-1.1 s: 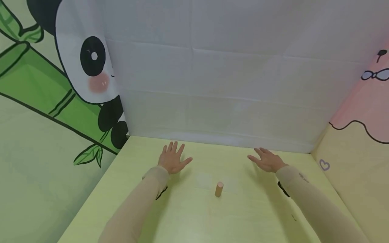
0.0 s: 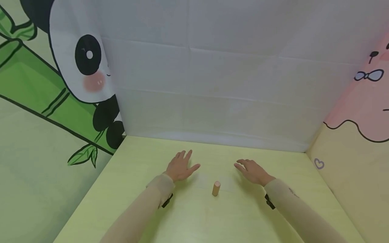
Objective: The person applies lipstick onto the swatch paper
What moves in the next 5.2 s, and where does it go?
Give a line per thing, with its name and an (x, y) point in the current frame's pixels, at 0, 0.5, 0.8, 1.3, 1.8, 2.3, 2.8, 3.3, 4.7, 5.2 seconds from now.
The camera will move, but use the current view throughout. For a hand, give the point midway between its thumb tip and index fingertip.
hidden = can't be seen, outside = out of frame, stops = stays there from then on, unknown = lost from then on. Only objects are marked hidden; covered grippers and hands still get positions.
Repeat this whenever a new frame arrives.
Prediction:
left hand: (190, 158) (193, 162) (194, 162) (196, 165) (201, 170) (208, 179) (213, 184) (214, 187) (209, 184) (208, 184)
right hand: (230, 163) (224, 171) (224, 172) (220, 181) (214, 186) (210, 191) (209, 192) (208, 192) (210, 191) (211, 189)

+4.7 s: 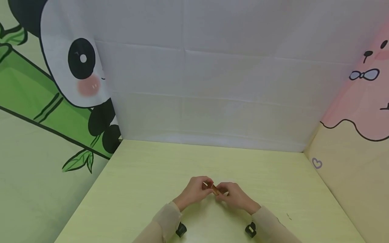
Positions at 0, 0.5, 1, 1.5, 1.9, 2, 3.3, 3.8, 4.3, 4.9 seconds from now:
rose-gold lipstick tube: (218, 192) (219, 191) (221, 190) (224, 185) (225, 184) (225, 184) (225, 186) (225, 185) (225, 187) (221, 187)
rose-gold lipstick cap: (213, 188) (212, 187) (211, 186) (210, 181) (208, 185) (208, 185) (204, 191) (204, 192) (205, 192) (204, 197)
left hand: (208, 186) (206, 187) (205, 185) (204, 181) (201, 185) (201, 185) (200, 193) (201, 194) (202, 193) (204, 185)
right hand: (209, 193) (210, 192) (212, 191) (218, 186) (219, 185) (219, 185) (219, 186) (219, 187) (218, 188) (215, 188)

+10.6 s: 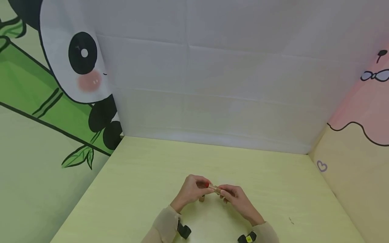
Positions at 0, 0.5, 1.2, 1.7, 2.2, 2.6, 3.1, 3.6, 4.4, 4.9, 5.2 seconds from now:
rose-gold lipstick tube: (217, 189) (217, 188) (218, 188) (222, 187) (233, 183) (236, 183) (237, 182) (236, 184) (235, 183) (235, 178) (236, 179)
left hand: (208, 187) (208, 187) (209, 187) (211, 185) (211, 182) (216, 182) (216, 185) (214, 188) (214, 188) (215, 185) (216, 185)
right hand: (212, 188) (213, 189) (213, 188) (217, 186) (228, 184) (231, 183) (230, 181) (230, 183) (228, 182) stops

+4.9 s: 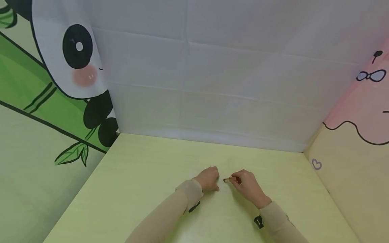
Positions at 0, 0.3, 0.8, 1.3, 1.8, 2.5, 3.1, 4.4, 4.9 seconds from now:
rose-gold lipstick tube: (232, 179) (232, 179) (232, 185) (235, 182) (237, 180) (240, 173) (232, 174) (209, 172) (210, 169)
left hand: (212, 185) (212, 185) (211, 187) (211, 188) (212, 186) (218, 175) (202, 170) (190, 176) (192, 175)
right hand: (225, 179) (226, 180) (225, 185) (229, 183) (230, 180) (233, 174) (225, 174) (201, 172) (202, 170)

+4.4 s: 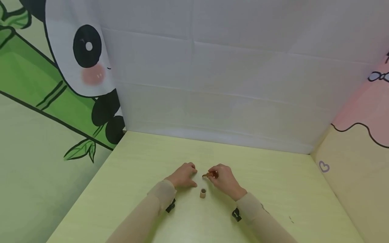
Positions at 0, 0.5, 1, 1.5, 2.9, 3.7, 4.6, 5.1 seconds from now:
rose-gold lipstick tube: (210, 174) (211, 171) (210, 171) (209, 174) (212, 173) (220, 173) (226, 171) (225, 169)
left hand: (192, 178) (194, 176) (193, 176) (192, 178) (193, 178) (192, 176) (197, 172) (205, 173)
right hand: (203, 174) (203, 171) (202, 172) (201, 175) (205, 174) (212, 173) (219, 172) (220, 170)

